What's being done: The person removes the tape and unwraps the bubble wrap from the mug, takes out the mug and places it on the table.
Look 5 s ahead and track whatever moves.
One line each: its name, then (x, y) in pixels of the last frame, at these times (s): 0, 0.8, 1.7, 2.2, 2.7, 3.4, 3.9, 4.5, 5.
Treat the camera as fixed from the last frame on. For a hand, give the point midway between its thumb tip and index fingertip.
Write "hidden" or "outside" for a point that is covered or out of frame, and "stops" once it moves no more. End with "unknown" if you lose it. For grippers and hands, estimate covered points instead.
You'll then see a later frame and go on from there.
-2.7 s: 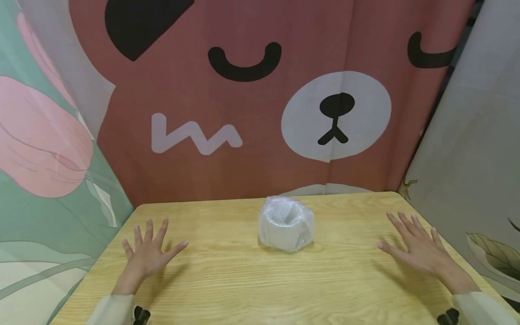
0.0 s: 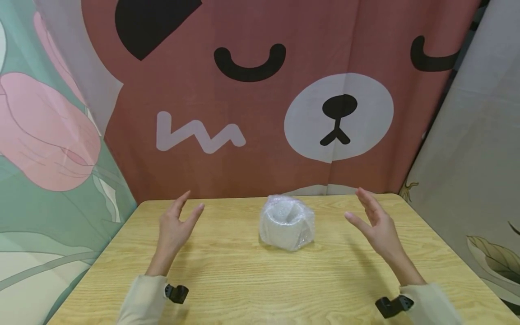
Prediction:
left hand: (198, 199) (212, 197) (227, 198) (238, 199) (247, 197) (260, 202) (269, 202) (278, 198) (285, 197)
right hand: (357, 202) (341, 203) (324, 205) (317, 206) (314, 208) (306, 212) (302, 210) stops

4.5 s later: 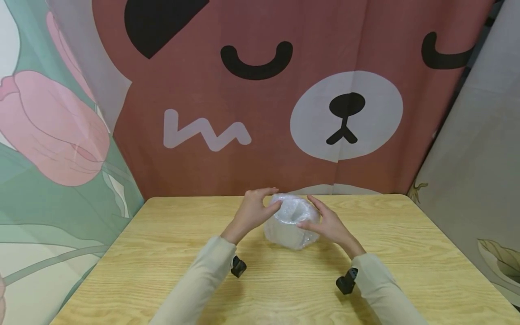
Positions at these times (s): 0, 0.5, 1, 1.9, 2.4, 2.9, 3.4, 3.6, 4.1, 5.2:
left hand: (282, 197) (290, 196) (293, 198) (297, 201) (296, 202) (296, 202) (297, 201) (297, 199) (298, 196) (293, 189)

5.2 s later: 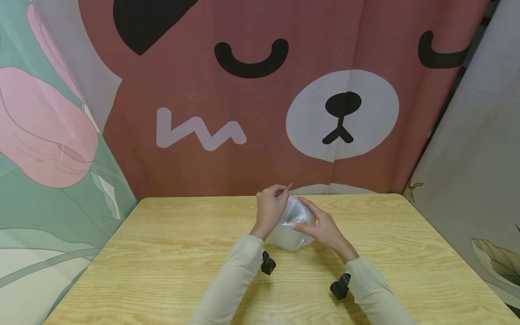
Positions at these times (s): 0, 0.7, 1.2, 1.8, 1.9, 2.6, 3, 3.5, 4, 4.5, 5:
clear bubble wrap: (291, 224) (290, 223) (287, 223) (286, 222) (286, 222) (284, 221) stops
left hand: (289, 189) (282, 184) (276, 182) (266, 180) (266, 181) (259, 178) (254, 179) (250, 182) (244, 186) (238, 189) (235, 194)

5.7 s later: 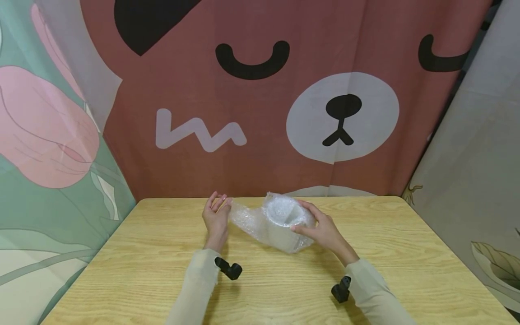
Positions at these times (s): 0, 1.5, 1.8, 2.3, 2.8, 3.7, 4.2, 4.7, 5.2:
left hand: (225, 198) (229, 208) (229, 212) (226, 215) (225, 218) (223, 210) (235, 206) (255, 211) (267, 216)

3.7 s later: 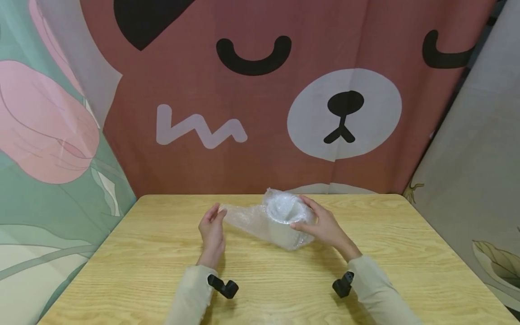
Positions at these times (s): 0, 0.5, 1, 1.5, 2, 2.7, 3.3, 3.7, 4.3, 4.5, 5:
left hand: (223, 207) (236, 203) (255, 208) (267, 214) (272, 215) stops
right hand: (298, 210) (301, 204) (302, 196) (302, 196) (299, 199) (297, 201) (298, 201) (300, 205) (299, 203) (298, 199) (299, 195)

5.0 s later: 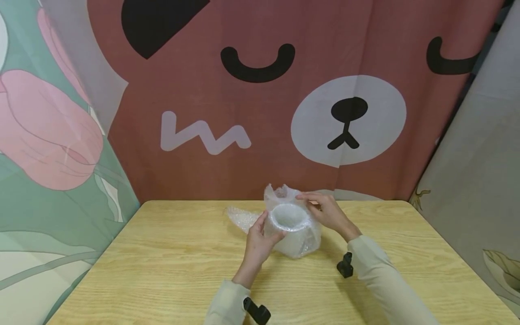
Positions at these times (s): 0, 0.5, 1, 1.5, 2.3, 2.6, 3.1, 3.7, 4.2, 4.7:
right hand: (303, 202) (302, 198) (304, 196) (305, 199) (309, 203) (309, 204) (311, 205) (311, 206) (315, 203) (317, 202)

